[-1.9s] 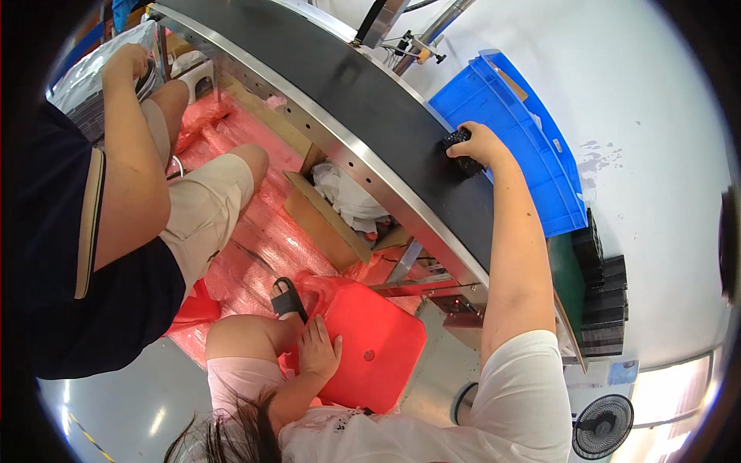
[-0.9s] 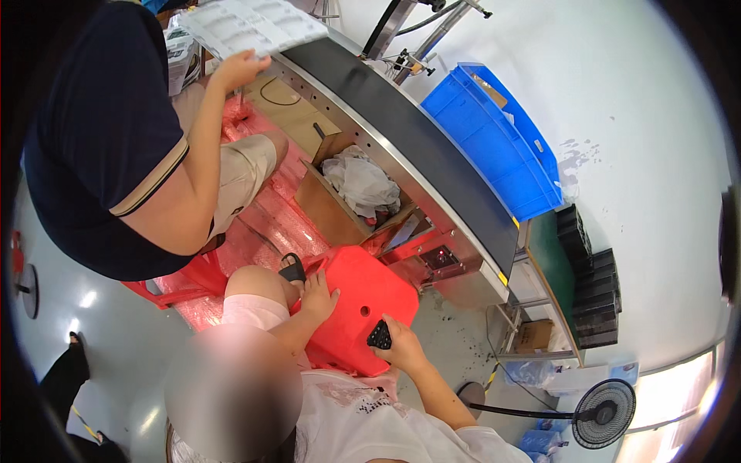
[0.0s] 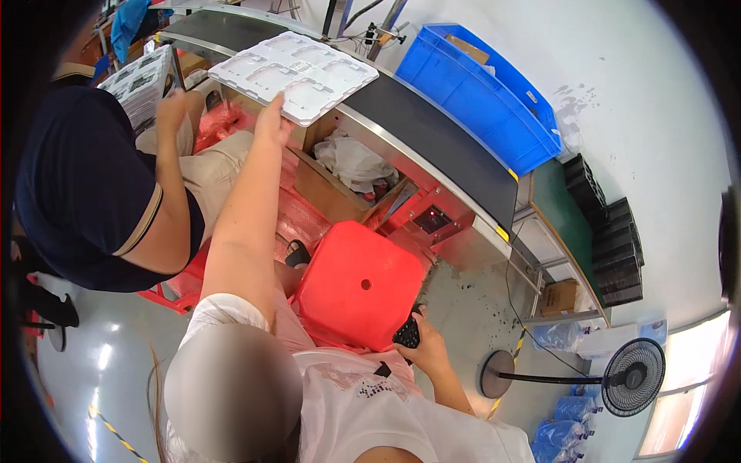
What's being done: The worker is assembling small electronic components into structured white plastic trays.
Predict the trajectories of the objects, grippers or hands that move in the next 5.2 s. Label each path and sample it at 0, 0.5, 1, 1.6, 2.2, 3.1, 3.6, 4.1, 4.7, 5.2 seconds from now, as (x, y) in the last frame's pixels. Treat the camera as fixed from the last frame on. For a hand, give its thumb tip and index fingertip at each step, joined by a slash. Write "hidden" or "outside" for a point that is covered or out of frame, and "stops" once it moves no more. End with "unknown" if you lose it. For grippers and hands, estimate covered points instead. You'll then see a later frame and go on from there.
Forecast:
stack of black batteries: (408, 333) (426, 343) (441, 358) (446, 362) (368, 324) (366, 289) (385, 302) (387, 304) (388, 311) (355, 291)
white plastic tray: (294, 75) (354, 234) (336, 290) (345, 293) (347, 280) stops
left hand: (279, 90)/(283, 90) (297, 283)/(301, 259) (288, 319)/(296, 307) (305, 320)/(312, 304) (330, 331)/(332, 334) (355, 335)/(338, 311) (351, 336)/(345, 312) (342, 336)/(336, 315) (345, 337)/(353, 325) (326, 308)/(322, 295)
right hand: (398, 346)/(415, 314) (415, 355)/(434, 325) (432, 364)/(454, 341) (436, 369)/(460, 343) (362, 336)/(375, 304) (358, 299)/(376, 287) (374, 310)/(395, 299) (377, 312)/(398, 300) (377, 318)/(398, 306) (347, 302)/(367, 281)

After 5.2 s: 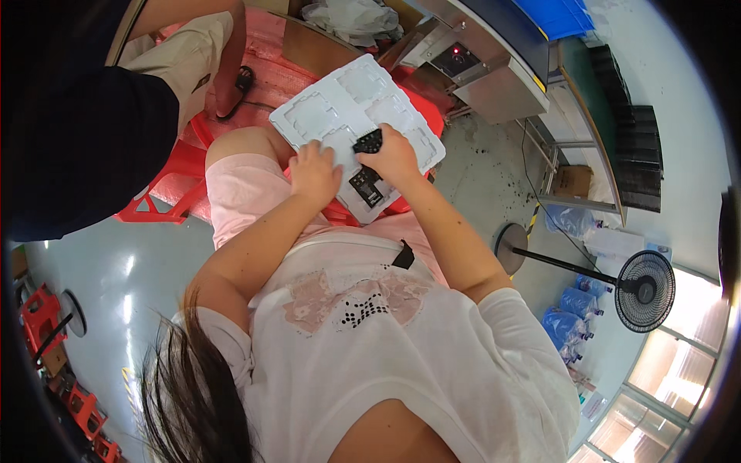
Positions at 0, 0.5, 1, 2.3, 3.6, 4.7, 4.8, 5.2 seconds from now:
stack of black batteries: (368, 144) (379, 126) (405, 153) (316, 96) (368, 78) (397, 106) (401, 103) (417, 136)
black L-shaped battery: hidden hidden hidden (322, 117) (311, 106) stops
left hand: (336, 169)/(329, 154) (356, 165)/(336, 137) (354, 178)/(341, 137) (337, 153)/(292, 123) (336, 144)/(323, 117) unknown
right hand: (360, 157)/(380, 131) (366, 134)/(388, 119) (392, 160)/(413, 145) (310, 110)/(328, 89) (358, 87)/(376, 67) (394, 115)/(406, 93) (398, 115)/(407, 93) (412, 147)/(420, 128)

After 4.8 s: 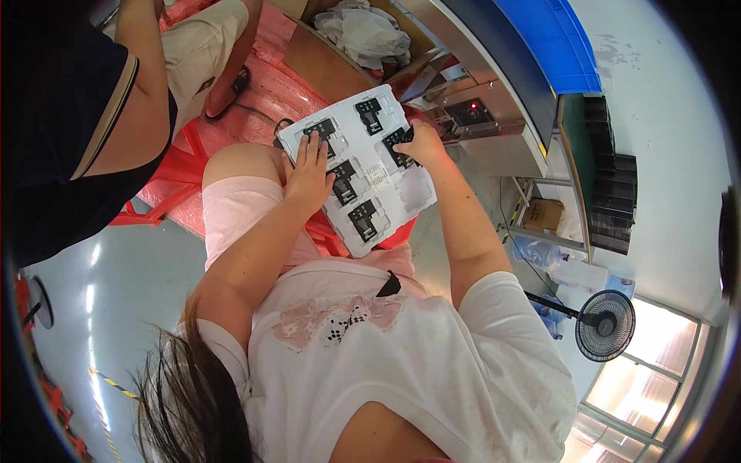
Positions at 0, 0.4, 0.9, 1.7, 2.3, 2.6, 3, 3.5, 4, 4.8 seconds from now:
stack of black batteries: (403, 138) (413, 172) (427, 216) (417, 203) (411, 194) (424, 208) (420, 214) (405, 245) stops
black L-shaped battery: (344, 182) (344, 182) (344, 182) (344, 182) (344, 182) (344, 182) (344, 182) (344, 182) (344, 182) (343, 199)
black L-shaped battery: (321, 133) (321, 133) (321, 133) (321, 133) (321, 133) (321, 133) (321, 133) (321, 133) (321, 133) (311, 167)
black L-shaped battery: (369, 115) (369, 115) (369, 115) (369, 115) (369, 115) (369, 115) (369, 115) (369, 115) (369, 115) (350, 120)
right hand: (398, 150)/(410, 128) (406, 184)/(416, 165) (410, 224)/(429, 202) (395, 197)/(409, 183) (403, 201)/(421, 181) (408, 209)/(427, 194) (406, 214)/(425, 200) (411, 228)/(407, 230) (401, 231)/(405, 226) (403, 226)/(402, 228)

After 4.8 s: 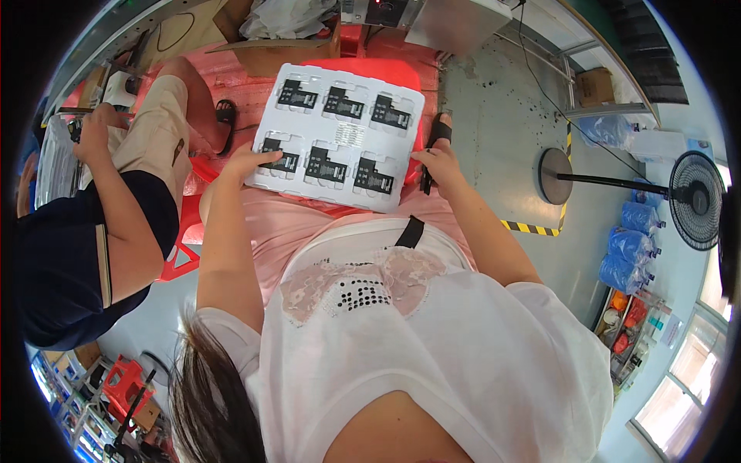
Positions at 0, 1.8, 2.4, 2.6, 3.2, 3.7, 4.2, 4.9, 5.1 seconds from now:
white plastic tray: (336, 135) (360, 140) (553, 148) (618, 59) hidden hidden hidden hidden hidden
black L-shaped battery: (373, 177) (411, 170) (607, 229) (672, 154) hidden hidden hidden hidden hidden
black L-shaped battery: (325, 166) (359, 176) (572, 214) (647, 113) hidden hidden hidden hidden hidden
black L-shaped battery: (278, 156) (307, 177) (508, 183) (592, 49) hidden hidden hidden hidden hidden
black L-shaped battery: (296, 96) (306, 108) (514, 65) outside hidden hidden hidden hidden hidden
black L-shaped battery: (343, 104) (358, 107) (585, 111) (633, 26) hidden hidden hidden hidden hidden
black L-shaped battery: (390, 112) (410, 106) (635, 151) (678, 83) hidden hidden hidden hidden hidden
small bunch of black batteries: hidden hidden hidden hidden hidden hidden hidden outside (346, 30)
left hand: (281, 156)/(276, 148) (295, 156)/(295, 150) (468, 131)/(467, 115) (546, 10)/(543, 6) unknown
right hand: (412, 158)/(416, 160) (418, 165)/(426, 164) (607, 231)/(602, 207) (667, 162)/(655, 139) unknown

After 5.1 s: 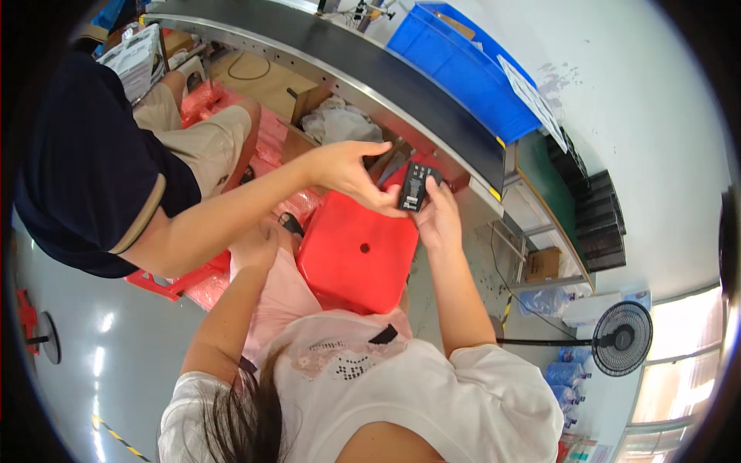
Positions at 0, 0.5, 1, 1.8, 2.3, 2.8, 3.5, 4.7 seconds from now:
small bunch of black batteries: (417, 188) (356, 301) (346, 297) (347, 282) (368, 262) (371, 272) (369, 271) (423, 76)
black L-shaped battery: hidden hidden hidden hidden (294, 12) (294, 12) hidden (432, 99)
left hand: (274, 229)/(259, 219) (362, 284)/(355, 288) (338, 285)/(342, 291) (345, 283)/(345, 288) (334, 270)/(336, 274) (328, 282)/(330, 289) (318, 256)/(319, 251) (289, 224)/(274, 222)
right hand: (432, 180)/(424, 172) (355, 288)/(352, 286) (344, 288)/(348, 285) (340, 295)/(353, 280) (354, 268)/(375, 251) (359, 277)/(382, 260) (360, 279)/(379, 258) (428, 87)/(432, 76)

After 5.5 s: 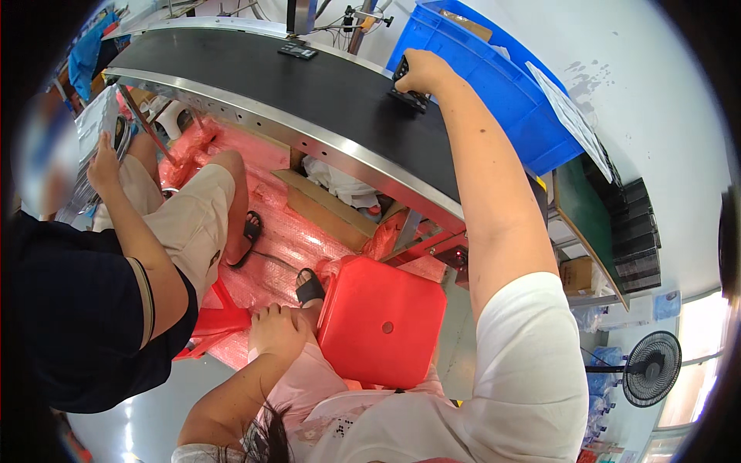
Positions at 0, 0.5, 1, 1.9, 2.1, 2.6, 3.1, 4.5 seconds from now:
small bunch of black batteries: (402, 72) (428, 92) (374, 63) (519, 145) (557, 180) (571, 202) (563, 201) (585, 226)
black L-shaped battery: (410, 98) (442, 116) hidden hidden hidden hidden hidden hidden
black L-shaped battery: (298, 50) (298, 50) (388, 86) hidden hidden hidden hidden hidden
white plastic tray: hidden hidden hidden (198, 87) (198, 87) (198, 87) (198, 87) (301, 290)
left hand: (300, 319)/(284, 315) (299, 320)/(285, 315) (298, 319)/(285, 312) (294, 314)/(282, 310) (288, 316)/(277, 310) (289, 314)/(280, 307) (288, 311)/(279, 305) (273, 339)/(267, 333)
right hand: (404, 86)/(408, 68) (431, 108)/(436, 95) (380, 76)/(388, 66) (515, 151)/(520, 141) (549, 186)/(555, 178) (567, 202)/(575, 193) (556, 200)/(568, 190) (433, 386)/(435, 386)

